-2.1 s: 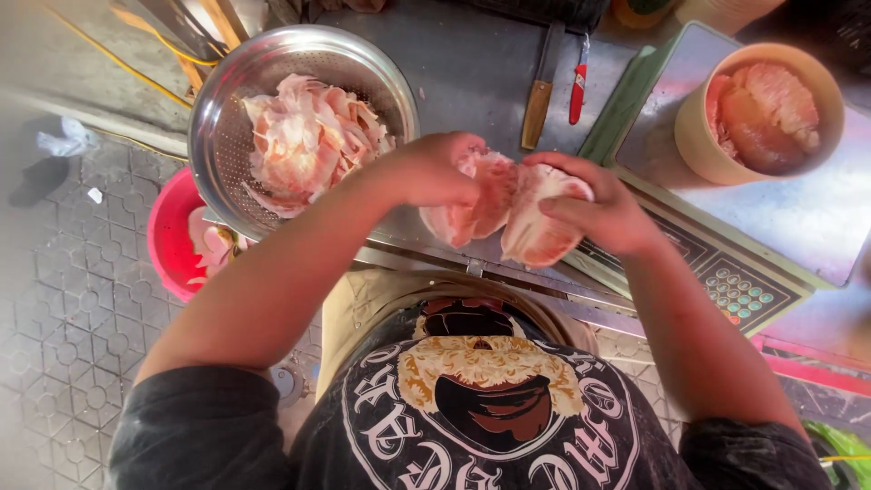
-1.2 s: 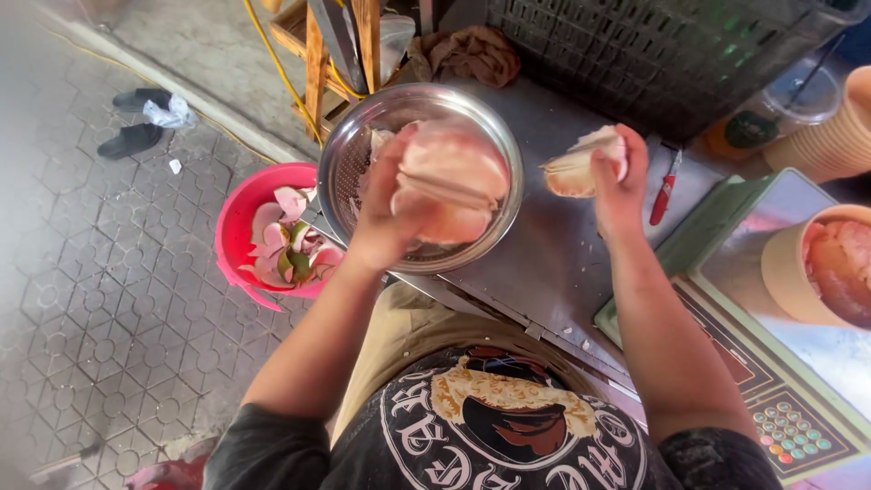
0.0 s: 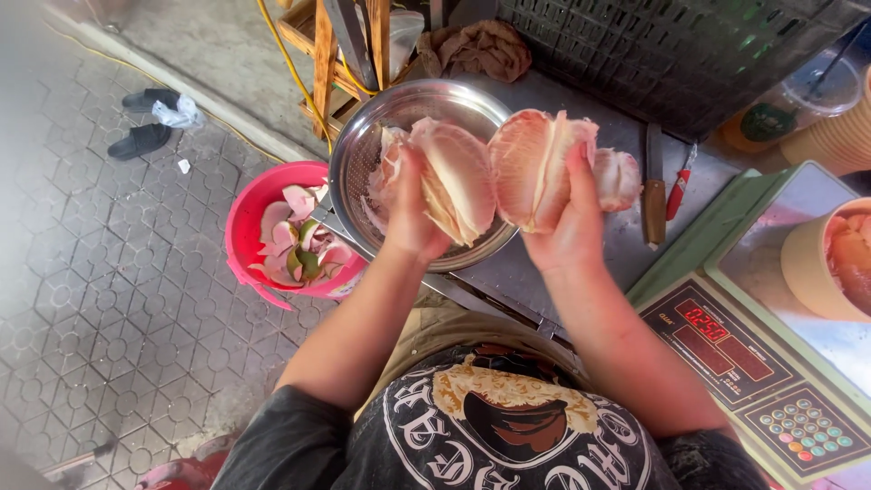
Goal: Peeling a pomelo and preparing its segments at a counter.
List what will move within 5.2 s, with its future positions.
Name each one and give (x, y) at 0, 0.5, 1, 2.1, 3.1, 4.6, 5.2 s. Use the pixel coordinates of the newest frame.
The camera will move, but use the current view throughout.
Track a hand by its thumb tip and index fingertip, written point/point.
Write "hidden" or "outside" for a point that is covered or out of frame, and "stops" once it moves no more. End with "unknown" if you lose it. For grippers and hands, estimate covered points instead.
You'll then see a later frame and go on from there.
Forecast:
peeled pomelo section with white core: (452, 180) (383, 167) (350, 190) (426, 223) (472, 245) (462, 229) (473, 220)
peeled pink pomelo chunk: (615, 180) (615, 180) (574, 178) (596, 206) stops
pale pink pomelo wedge: (540, 169) (603, 103) (561, 116) stops
left hand: (407, 150)/(461, 136) (314, 140)/(350, 115) (312, 174)/(312, 155) (372, 222)/(380, 194) (492, 244)/(490, 202) (465, 219)/(470, 195) (448, 196)/(470, 188)
right hand: (581, 150)/(565, 124) (625, 80)/(637, 73) (564, 224)/(592, 139) (460, 305)/(460, 195) (510, 222)/(509, 211) (497, 215)/(490, 183) (526, 195)/(516, 174)

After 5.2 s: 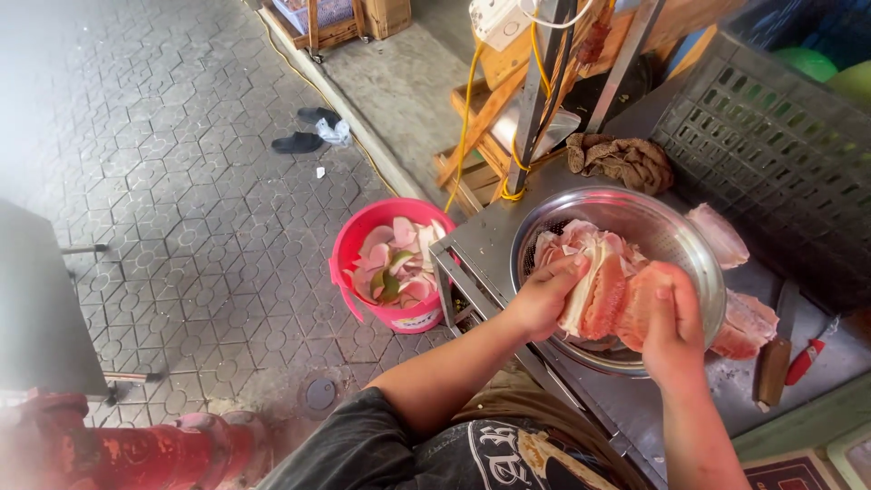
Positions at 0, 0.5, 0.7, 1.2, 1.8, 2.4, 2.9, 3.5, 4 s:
peeled pomelo section with white core: (593, 293) (604, 281) (602, 255) (575, 227) (580, 302) (557, 297) (558, 294) (599, 294) (597, 306)
pink pomelo wedge: (651, 302) (666, 294) (678, 280) (781, 254) (752, 284) stops
small red-handled knife: (812, 351) (812, 351) (812, 351) (812, 351) (812, 351) (812, 351) (811, 349) (831, 288) (695, 294)
left hand: (578, 263)/(599, 263) (614, 285)/(622, 253) (606, 248)/(609, 228) (572, 213)/(568, 195) (582, 298)/(585, 274) (565, 289)/(567, 267) (557, 284)/(566, 268) (586, 273)/(605, 262) (591, 279)/(608, 263)
right hand: (663, 289)/(657, 267) (667, 274)/(670, 258) (706, 264)/(702, 252) (792, 248)/(791, 242) (758, 363)/(777, 353) (772, 345)/(813, 361) (783, 371)/(794, 381) (800, 321)/(785, 308) (651, 317)/(660, 282)

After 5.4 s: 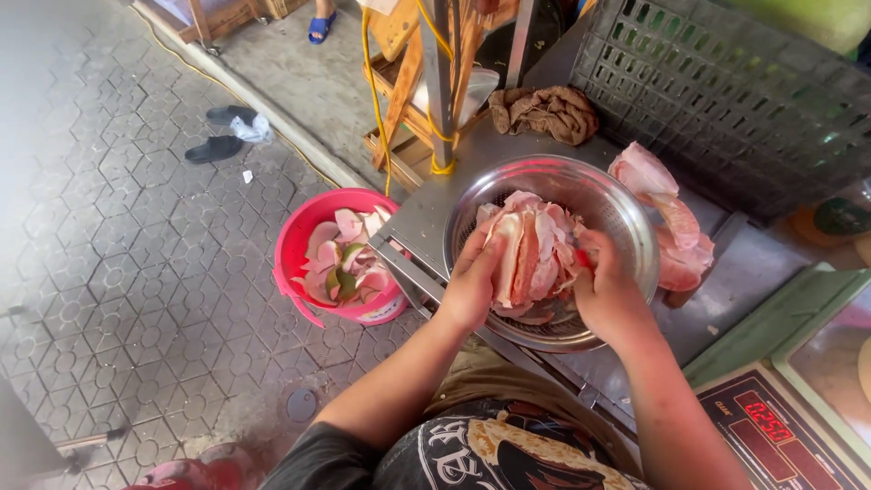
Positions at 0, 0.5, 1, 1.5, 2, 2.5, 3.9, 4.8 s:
peeled pomelo section with white core: (514, 259) (526, 240) (536, 246) (523, 249) (526, 251) (536, 244) (530, 245) (520, 244)
skinned pink pomelo segment: hidden hidden hidden hidden hidden hidden (565, 219) (795, 238)
left hand: (497, 239)/(510, 218) (515, 246)/(514, 218) (520, 241)/(524, 215) (536, 249)/(523, 229) (540, 251)/(521, 229) (543, 273)/(526, 234) (537, 256)/(533, 212) (511, 249)/(523, 226)
right hand: (579, 269)/(586, 229) (545, 245)/(551, 211) (556, 241)/(562, 197) (546, 239)/(537, 207) (550, 233)/(538, 208) (562, 224)/(557, 211) (549, 211)/(557, 203) outside/(815, 204)

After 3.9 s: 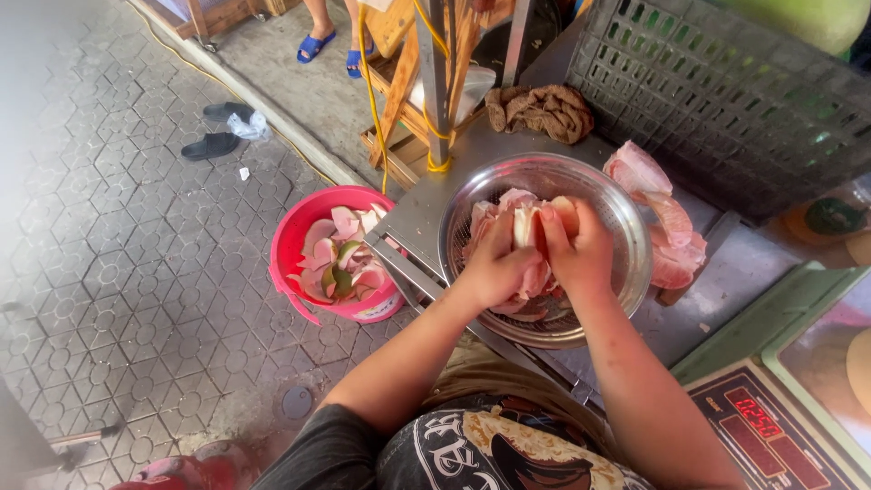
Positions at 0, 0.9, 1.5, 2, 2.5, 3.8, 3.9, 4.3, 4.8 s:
peeled pomelo section with white core: (527, 245) (517, 245) (521, 259) (519, 263) (518, 258) (495, 212) (501, 211) (500, 223) (508, 229)
small red-handled knife: (590, 259) (590, 259) (590, 259) (590, 259) (590, 259) (570, 230) (569, 228) (563, 245) (554, 273)
skinned pink pomelo segment: (562, 220) (784, 242) outside outside outside hidden hidden hidden hidden
left hand: (534, 256)/(531, 213) (508, 249)/(520, 227) (515, 257)/(530, 234) (515, 261)/(528, 234) (514, 257)/(528, 230) (473, 192)/(504, 193) (476, 193)/(506, 192) (477, 206)/(505, 201) (486, 211)/(520, 206)
right hand: (546, 212)/(554, 204) (864, 196)/(803, 209) outside outside outside (571, 245)/(579, 230) (567, 248)/(581, 227) (554, 263)/(573, 235) (554, 289)/(557, 263)

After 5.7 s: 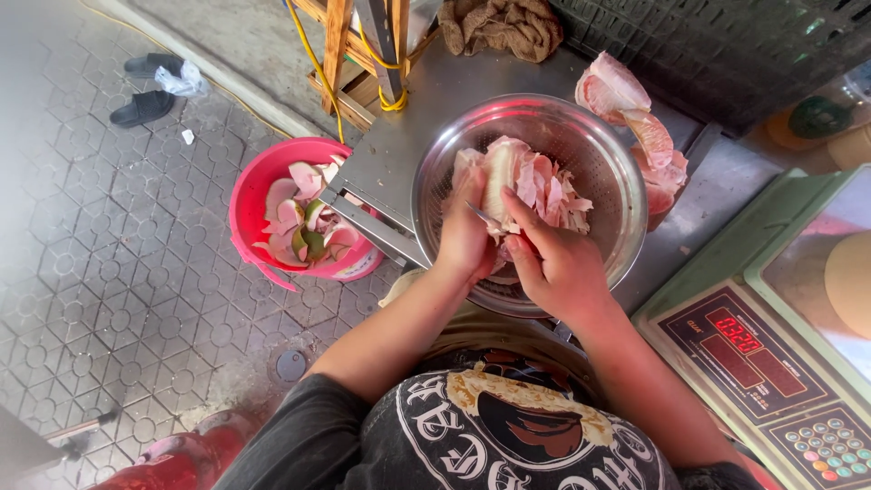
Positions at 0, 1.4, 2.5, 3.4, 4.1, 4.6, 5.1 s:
peeled pomelo section with white core: (499, 188) (507, 208) (525, 209) (526, 208) (486, 175) (438, 143) (526, 181)
small red-handled knife: (510, 234) hidden (580, 195) (595, 187) (638, 218) (668, 199) hidden
left hand: (476, 172)/(495, 156) (486, 185)/(508, 167) (514, 197)/(523, 180) (528, 198)/(522, 179) (473, 150)/(485, 139) (405, 115)/(421, 107) (525, 192)/(526, 145)
right hand: (513, 239)/(509, 191) (542, 203)/(538, 156) (548, 202)/(545, 201) (559, 198)/(550, 197) (610, 211)/(607, 210) (652, 203)/(641, 198) (535, 227)/(551, 172)

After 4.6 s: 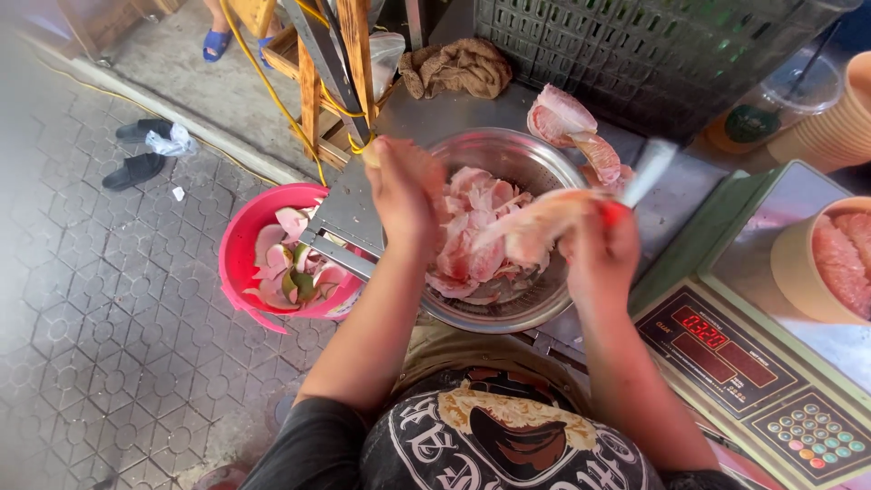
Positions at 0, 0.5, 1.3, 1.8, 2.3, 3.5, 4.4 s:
peeled pomelo section with white core: (408, 170) (491, 198) (489, 205) (494, 207) (502, 215) (497, 213) (443, 197)
small red-handled knife: (622, 204) hidden hidden hidden hidden hidden (550, 235)
skinned pink pomelo segment: hidden hidden hidden hidden hidden (529, 202) (574, 207)
left hand: (375, 146)/(391, 138) (491, 208)/(488, 165) (490, 223)/(486, 180) (494, 226)/(491, 173) (507, 237)/(505, 185) (499, 218)/(501, 183) (424, 185)/(442, 175)
right hand: (607, 208)/(598, 205) (503, 240)/(512, 188) (502, 242)/(513, 200) (509, 233)/(508, 192) (515, 208)/(515, 178) (532, 189)/(529, 180) (587, 172)/(566, 177)

